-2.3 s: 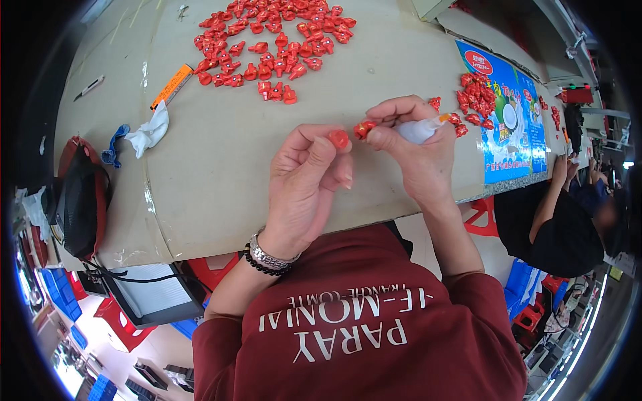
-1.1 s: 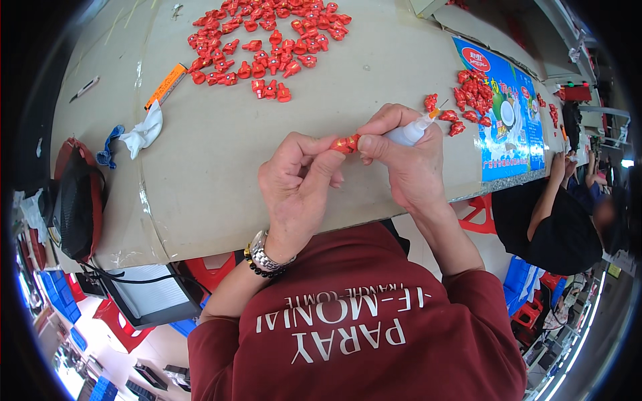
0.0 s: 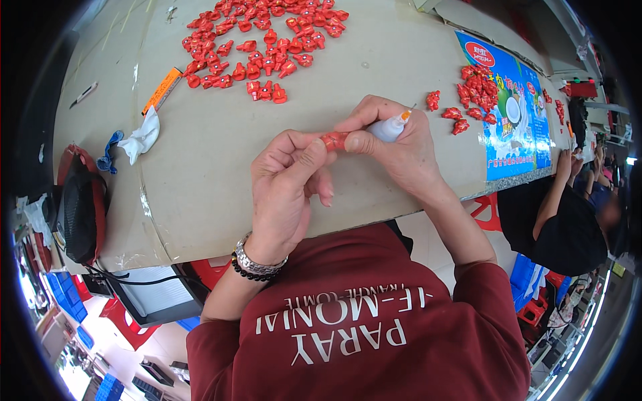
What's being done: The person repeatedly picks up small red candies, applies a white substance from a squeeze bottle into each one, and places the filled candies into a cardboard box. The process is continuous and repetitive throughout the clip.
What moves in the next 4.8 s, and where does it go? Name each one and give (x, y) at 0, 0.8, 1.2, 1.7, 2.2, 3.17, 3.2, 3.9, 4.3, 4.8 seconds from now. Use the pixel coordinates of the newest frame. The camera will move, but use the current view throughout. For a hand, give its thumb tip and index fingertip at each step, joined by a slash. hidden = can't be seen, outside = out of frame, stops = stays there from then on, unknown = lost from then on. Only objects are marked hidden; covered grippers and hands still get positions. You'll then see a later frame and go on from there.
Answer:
white squeeze bottle with orange needle tip: (388, 128) (387, 156) (389, 157) (388, 158) (403, 138) (442, 122) (433, 123) (370, 157) stops
small red plastic cone piece: (330, 141) (333, 151) (335, 154) (335, 153) (339, 146) hidden hidden (426, 118) stops
red plastic piece with gold markings: (341, 139) (339, 151) (340, 151) (340, 151) (350, 138) hidden hidden (436, 119) stops
small red plastic cone piece: (279, 94) (279, 94) (279, 94) (279, 94) (279, 94) (294, 118) (295, 122) (304, 157) (306, 159) (310, 158)
left hand: (314, 140)/(325, 145) (328, 150)/(332, 156) (329, 153)/(330, 160) (328, 154)/(332, 159) (341, 150)/(334, 137) (294, 128)/(285, 115) (301, 136)/(287, 123) (295, 159)/(307, 152) (299, 160)/(313, 154) (301, 159)/(314, 153)
right hand: (342, 139)/(347, 132) (340, 159)/(350, 148) (341, 159)/(350, 150) (342, 159)/(356, 153) (357, 142)/(359, 136) (423, 126)/(433, 101) (415, 131)/(422, 105) (378, 164)/(385, 152) (385, 161)/(377, 151) (388, 162)/(383, 149)

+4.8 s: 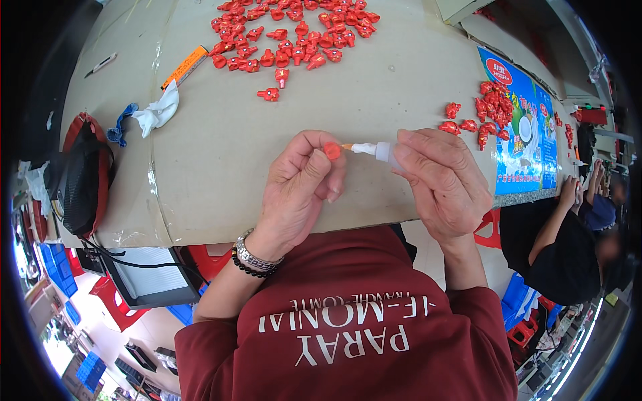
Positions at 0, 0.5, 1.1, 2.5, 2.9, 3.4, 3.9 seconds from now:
white squeeze bottle with orange needle tip: (389, 153) (388, 153) (397, 157) (407, 154) (390, 152) (519, 104) (493, 19)
small red plastic cone piece: (332, 150) (331, 150) (324, 147) (318, 146) (323, 149) (317, 149) (322, 139)
left hand: (323, 151)/(337, 146) (324, 151)/(337, 147) (322, 150)/(321, 136) (313, 149)/(316, 143) (315, 152)/(322, 149) (311, 151)/(312, 148) (313, 142)/(312, 143)
right hand: (409, 163)/(408, 149) (408, 164)/(406, 150) (402, 166)/(416, 155) (407, 166)/(424, 150) (406, 162)/(407, 152) (496, 103)/(511, 87) (477, 19)/(481, 16)

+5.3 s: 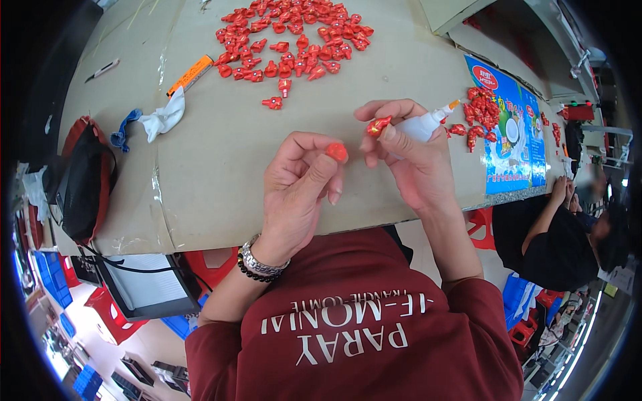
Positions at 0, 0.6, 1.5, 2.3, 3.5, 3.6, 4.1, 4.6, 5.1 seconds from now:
white squeeze bottle with orange needle tip: (419, 127) (397, 135) (385, 137) (381, 146) (386, 176) (386, 175) (447, 155) (470, 156) (454, 142)
small red plastic cone piece: (337, 151) (334, 148) (336, 160) (335, 166) (338, 165) (337, 164) (395, 144) (433, 145) hidden
red plastic piece with gold markings: (378, 126) (347, 144) (343, 161) (341, 167) (346, 167) (345, 166) (408, 144) (442, 146) hidden
small red plastic cone piece: (273, 103) (273, 103) (273, 103) (273, 103) (273, 103) (273, 103) (273, 103) (276, 102) (307, 133)
left hand: (327, 154)/(333, 148) (328, 153)/(330, 149) (333, 162)/(327, 161) (335, 169)/(327, 169) (334, 168)/(331, 165) (334, 169)/(332, 164) (297, 150)/(285, 132) (275, 112)/(272, 96) (295, 125)/(309, 134)
right hand: (384, 127)/(377, 110) (356, 141)/(357, 136) (349, 157)/(358, 155) (346, 163)/(355, 159) (349, 174)/(351, 163) (349, 175)/(352, 162) (413, 152)/(418, 143) (448, 151)/(452, 146) (437, 149)/(452, 126)

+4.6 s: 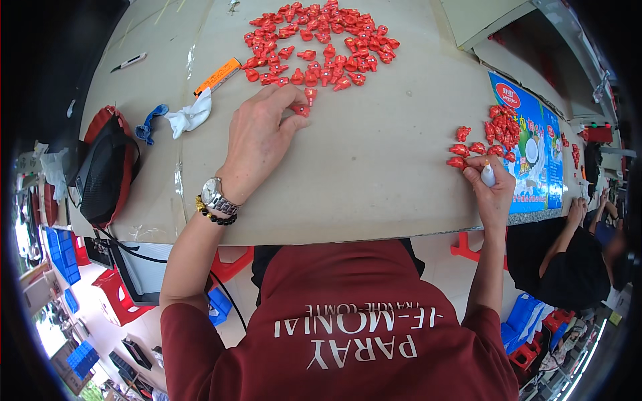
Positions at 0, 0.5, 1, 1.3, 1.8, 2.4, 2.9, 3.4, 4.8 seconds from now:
white squeeze bottle with orange needle tip: (488, 175) (472, 163) (405, 163) (398, 163) (399, 163) (401, 162) (406, 162) (414, 165) (461, 148)
small red plastic cone piece: (301, 109) (330, 145) (330, 155) (334, 156) (337, 157) (336, 157) (335, 154) (330, 150) (317, 153)
left hand: (300, 119)/(298, 103) (319, 136)/(332, 145) (311, 147)/(341, 159) (313, 146)/(344, 163) (317, 148)/(349, 161) (319, 149)/(343, 163) (321, 151)/(338, 151) (321, 150)/(329, 141) (314, 156)/(310, 141)
right hand: (467, 169)/(471, 164) (455, 167)/(471, 146) (419, 168)/(420, 152) (404, 170)/(414, 155) (417, 169)/(412, 155) (420, 169)/(415, 155) (421, 169)/(417, 154) (422, 172)/(428, 160) (444, 161)/(475, 124)

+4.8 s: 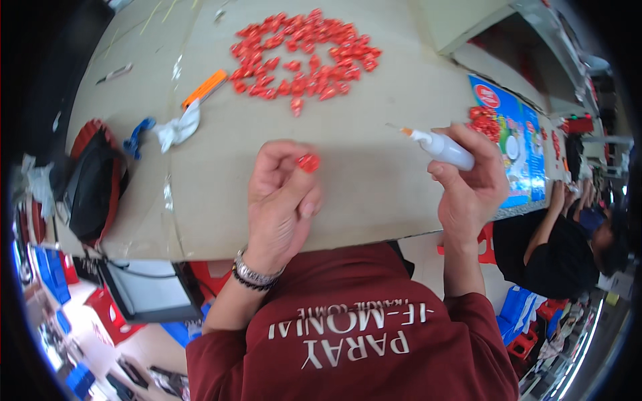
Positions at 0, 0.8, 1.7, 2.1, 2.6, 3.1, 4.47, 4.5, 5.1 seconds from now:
white squeeze bottle with orange needle tip: (444, 149) (483, 41) (471, 127) (424, 159) (411, 171) (408, 181) (374, 193) (374, 193) (394, 191)
small red plastic cone piece: (308, 162) (302, 160) (354, 169) (353, 167) (352, 168) (353, 176) (330, 179) (329, 180) (350, 178)
red plastic piece with gold markings: hidden hidden (431, 114) (380, 155) (365, 166) (364, 175) (341, 183) (341, 183) (358, 181)
left hand: (305, 165)/(300, 151) (301, 160)/(301, 143) (345, 165)/(355, 161) (338, 166)/(353, 166) (338, 167)/(348, 171) (346, 178)/(348, 179) (333, 179)/(330, 185) (328, 181)/(327, 187) (346, 181)/(344, 186)
right hand: (429, 162)/(456, 126) (473, 43)/(484, 46) (438, 118)/(436, 106) (386, 163)/(383, 143) (370, 176)/(370, 156) (365, 186)/(365, 169) (347, 188)/(353, 179) (344, 190)/(351, 179) (354, 189)/(361, 175)

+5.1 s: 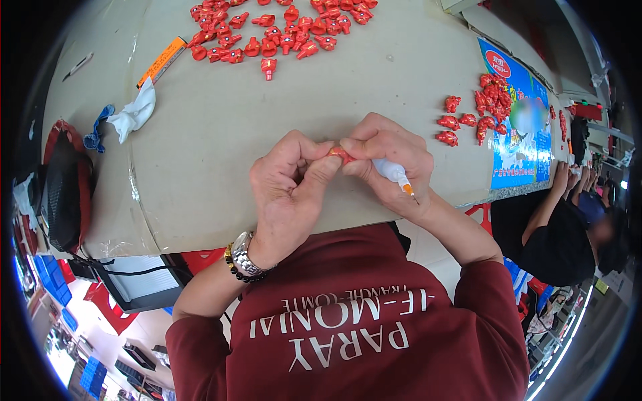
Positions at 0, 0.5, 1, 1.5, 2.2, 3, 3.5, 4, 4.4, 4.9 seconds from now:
white squeeze bottle with orange needle tip: (390, 171) (385, 174) (440, 141) (497, 106) (319, 104) (302, 104) (300, 95) (325, 99) (407, 136) (449, 139)
small red plastic cone piece: (337, 152) (324, 155) (365, 126) (443, 99) stops
red plastic piece with gold markings: (346, 156) (333, 160) (381, 121) (450, 96) stops
left hand: (332, 157)/(329, 163) (326, 160)/(323, 161) (346, 157)/(323, 111) (346, 170)/(338, 136) (338, 114)/(314, 99) (318, 109)/(297, 93) (315, 102)/(296, 84) (337, 114)/(320, 88) (389, 158)/(382, 127) (354, 17)/(354, 14)
right hand: (341, 167)/(350, 151) (339, 165)/(344, 149) (405, 127)/(410, 112) (477, 94)/(480, 76) (544, 39)/(526, 19) outside outside (516, 8)/outside (403, 147)/(384, 108) (447, 138)/(432, 110)

